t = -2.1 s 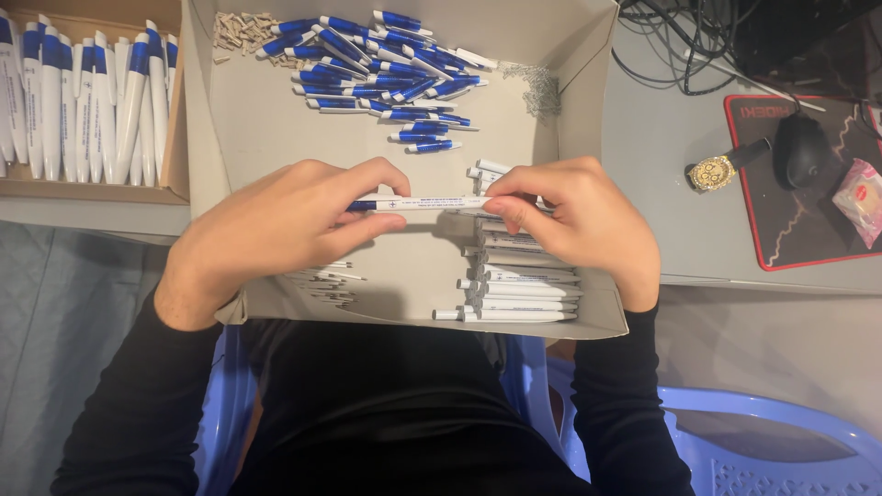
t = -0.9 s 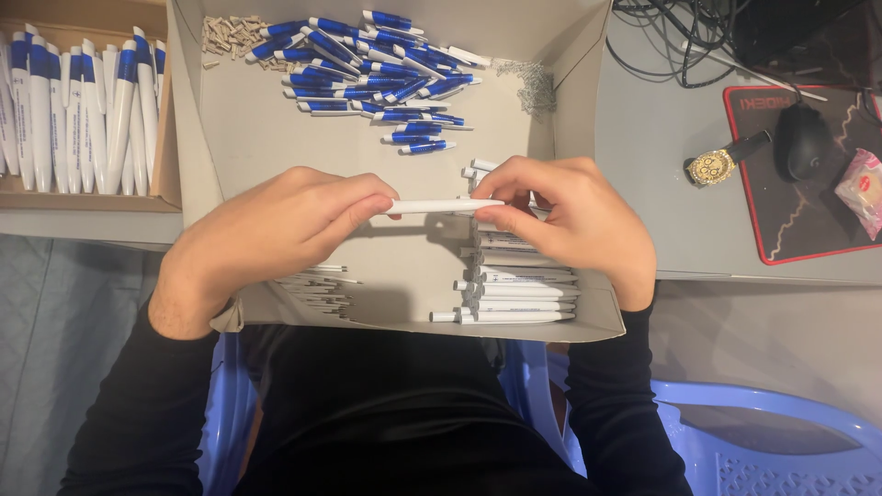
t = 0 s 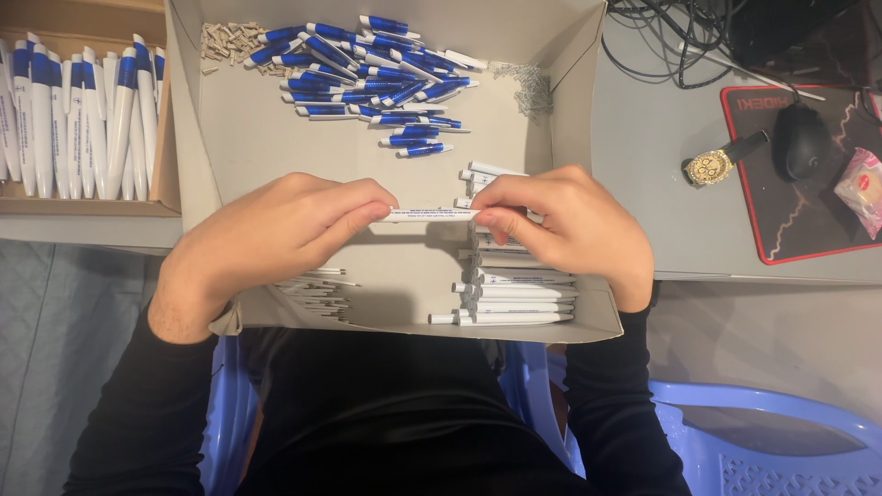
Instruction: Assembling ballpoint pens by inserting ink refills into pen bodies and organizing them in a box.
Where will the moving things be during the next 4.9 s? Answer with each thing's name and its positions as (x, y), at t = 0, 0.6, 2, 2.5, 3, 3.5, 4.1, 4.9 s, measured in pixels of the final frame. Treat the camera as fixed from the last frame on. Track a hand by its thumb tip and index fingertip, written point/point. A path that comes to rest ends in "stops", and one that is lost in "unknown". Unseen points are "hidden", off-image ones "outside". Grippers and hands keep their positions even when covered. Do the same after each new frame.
left hand: (378, 208)/(376, 234) (378, 211)/(377, 235) (376, 209)/(383, 231) (386, 231)/(385, 236) (383, 230)/(385, 235) (384, 219)/(381, 238) (375, 209)/(382, 231) (382, 224)/(384, 236)
right hand: (484, 214)/(479, 221) (493, 208)/(486, 226) (477, 226)/(480, 219) (480, 218)/(483, 232) (490, 213)/(491, 241) (486, 214)/(480, 226) (476, 226)/(483, 223) (482, 216)/(494, 245)

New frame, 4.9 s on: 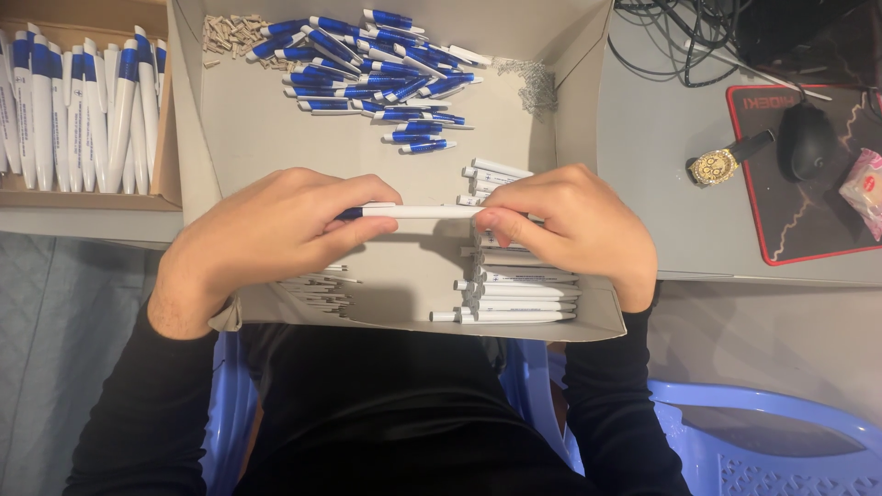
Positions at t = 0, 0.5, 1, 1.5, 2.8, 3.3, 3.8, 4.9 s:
left hand: (385, 220)/(386, 233) (386, 215)/(388, 235) (389, 231)/(388, 233) (387, 226)/(386, 236) (385, 231)/(391, 235) (388, 222)/(385, 241) (388, 218)/(384, 240) (368, 209)/(408, 186)
right hand: (485, 214)/(497, 243) (479, 224)/(485, 227) (482, 217)/(504, 244) (488, 216)/(493, 243) (481, 225)/(498, 244) (483, 224)/(484, 236) (480, 229)/(482, 235) (494, 207)/(509, 236)

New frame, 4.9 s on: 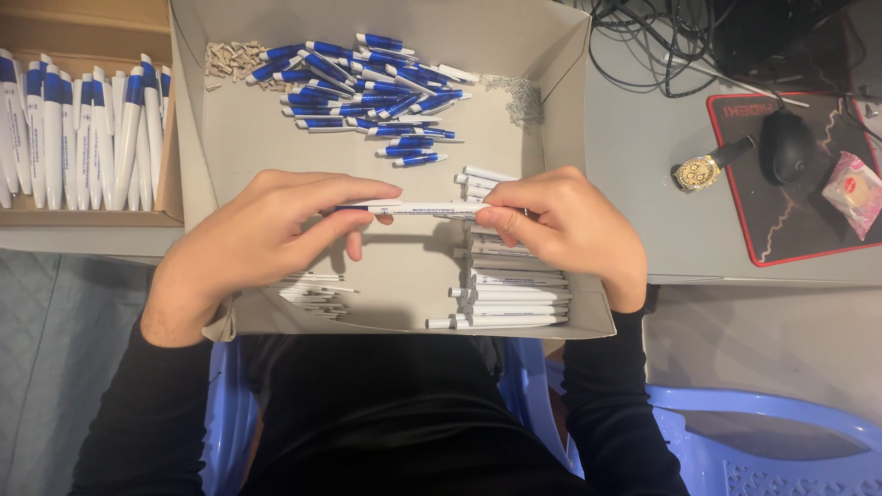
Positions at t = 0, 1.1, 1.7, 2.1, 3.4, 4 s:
white pen with blue top: (409, 209) hidden hidden (36, 112) hidden (116, 115)
right hand: (482, 213)/(498, 241) (474, 224)/(471, 227) (475, 229)/(467, 231) (467, 227)/(473, 239) (470, 247)/(479, 254) (466, 245)/(473, 250)

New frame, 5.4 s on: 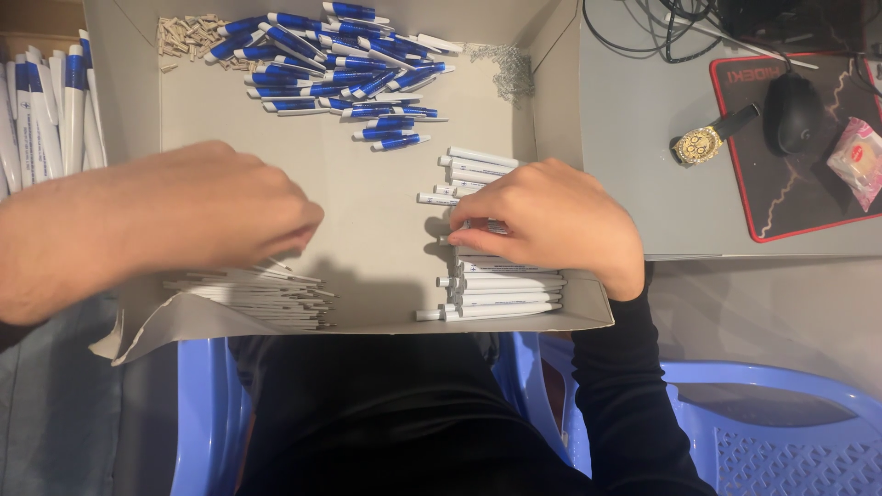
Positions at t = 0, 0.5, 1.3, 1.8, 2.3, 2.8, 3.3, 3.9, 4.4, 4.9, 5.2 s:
thin white ink refill: hidden hidden hidden hidden hidden (410, 8) (432, 16) hidden hidden hidden (430, 78)
small metal spring: hidden hidden hidden hidden hidden hidden hidden hidden (506, 47) (493, 72) (483, 92)
left hand: (288, 223)/(257, 248) (294, 131)/(275, 127) (303, 140)/(284, 112) (296, 122)/(286, 116) (322, 103)/(298, 107) (453, 48)/(457, 51) (450, 50)/(464, 60) (478, 39)/(460, 45) (426, 31)/(457, 52) unknown
right hand: (457, 231)/(464, 235) (455, 231)/(472, 241) (457, 231)/(473, 241) (457, 231)/(468, 238) (457, 232)/(470, 239) (462, 231)/(471, 240) (463, 230)/(478, 242) (459, 230)/(482, 245) (459, 231)/(482, 245) (461, 225)/(468, 232) (466, 200)/(462, 186)

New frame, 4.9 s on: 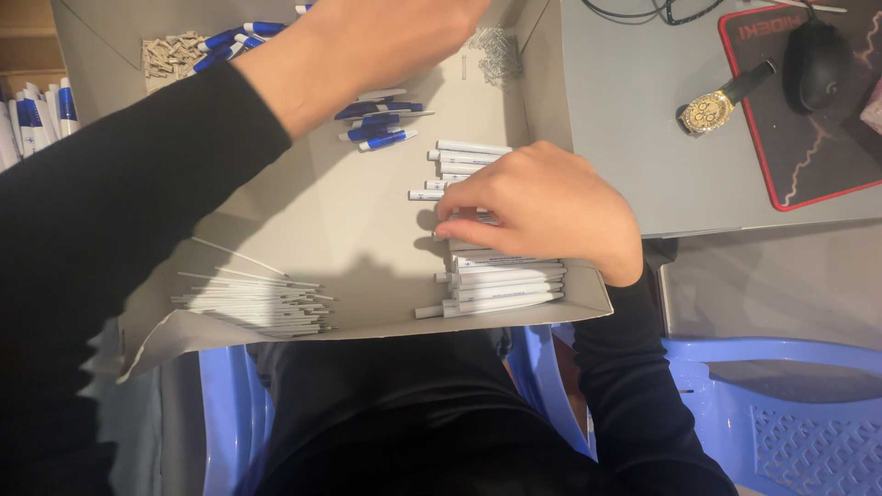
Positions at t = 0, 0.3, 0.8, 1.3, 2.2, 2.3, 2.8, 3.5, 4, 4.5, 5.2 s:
thin white ink refill: hidden (399, 75) (366, 174) (371, 185) (352, 202) (354, 193) (355, 205) (349, 196) (349, 196) (352, 199) (357, 201)
small metal spring: (468, 61) (455, 83) (428, 179) (432, 190) (428, 201) (430, 199) (426, 196) (427, 193) (427, 192) (425, 195) (427, 200)
right hand: (443, 222)/(455, 228) (445, 197)/(441, 183) (447, 184)/(444, 189) (445, 192)/(445, 200) (443, 205)/(458, 207) (444, 203)/(450, 211) stops

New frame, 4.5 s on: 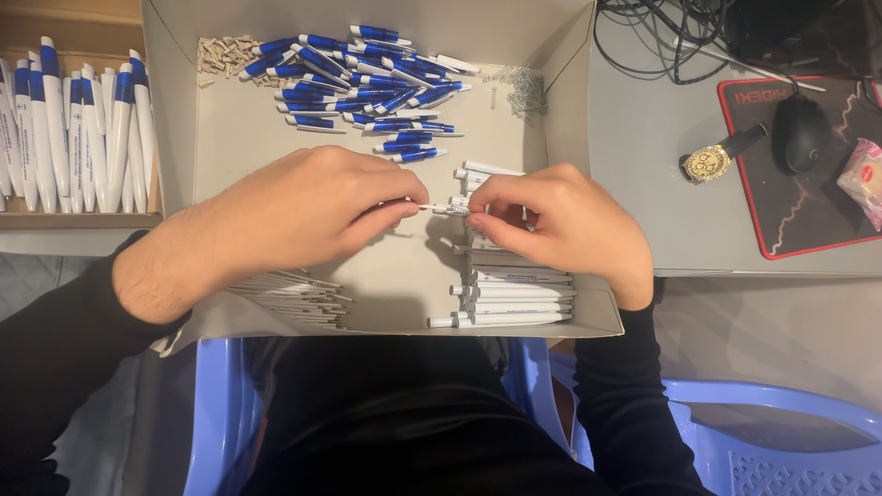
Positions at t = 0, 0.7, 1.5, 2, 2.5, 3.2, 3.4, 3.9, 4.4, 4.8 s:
thin white ink refill: (395, 205) (399, 208) (420, 224) (366, 181) (326, 182) (316, 183) (316, 180) (354, 187) (371, 193) (387, 203)
small metal spring: (460, 209) (461, 214) (457, 226) (406, 186) (367, 184) (357, 184) (357, 181) (397, 192) (409, 198) hidden
white pen barrel: hidden (500, 172) (500, 172) (500, 172) (507, 172) (504, 173) (503, 174) (493, 211) (474, 216) (460, 216)
left hand: (411, 210)/(415, 216) (416, 215)/(420, 221) (433, 233)/(448, 233) (386, 193)/(380, 194) (339, 194)/(345, 182) (320, 190)/(327, 191) (324, 187)/(329, 190) (363, 194)/(360, 201) (379, 199)/(368, 205) (388, 205)/(372, 204)
right hand: (478, 218)/(480, 222) (478, 220)/(481, 224) (473, 229)/(473, 232) (514, 167)/(509, 177) (501, 175)/(509, 189) (509, 170)/(518, 186) (509, 176)/(511, 180) (481, 215)/(474, 202) (464, 221)/(461, 208) (452, 222)/(449, 210)

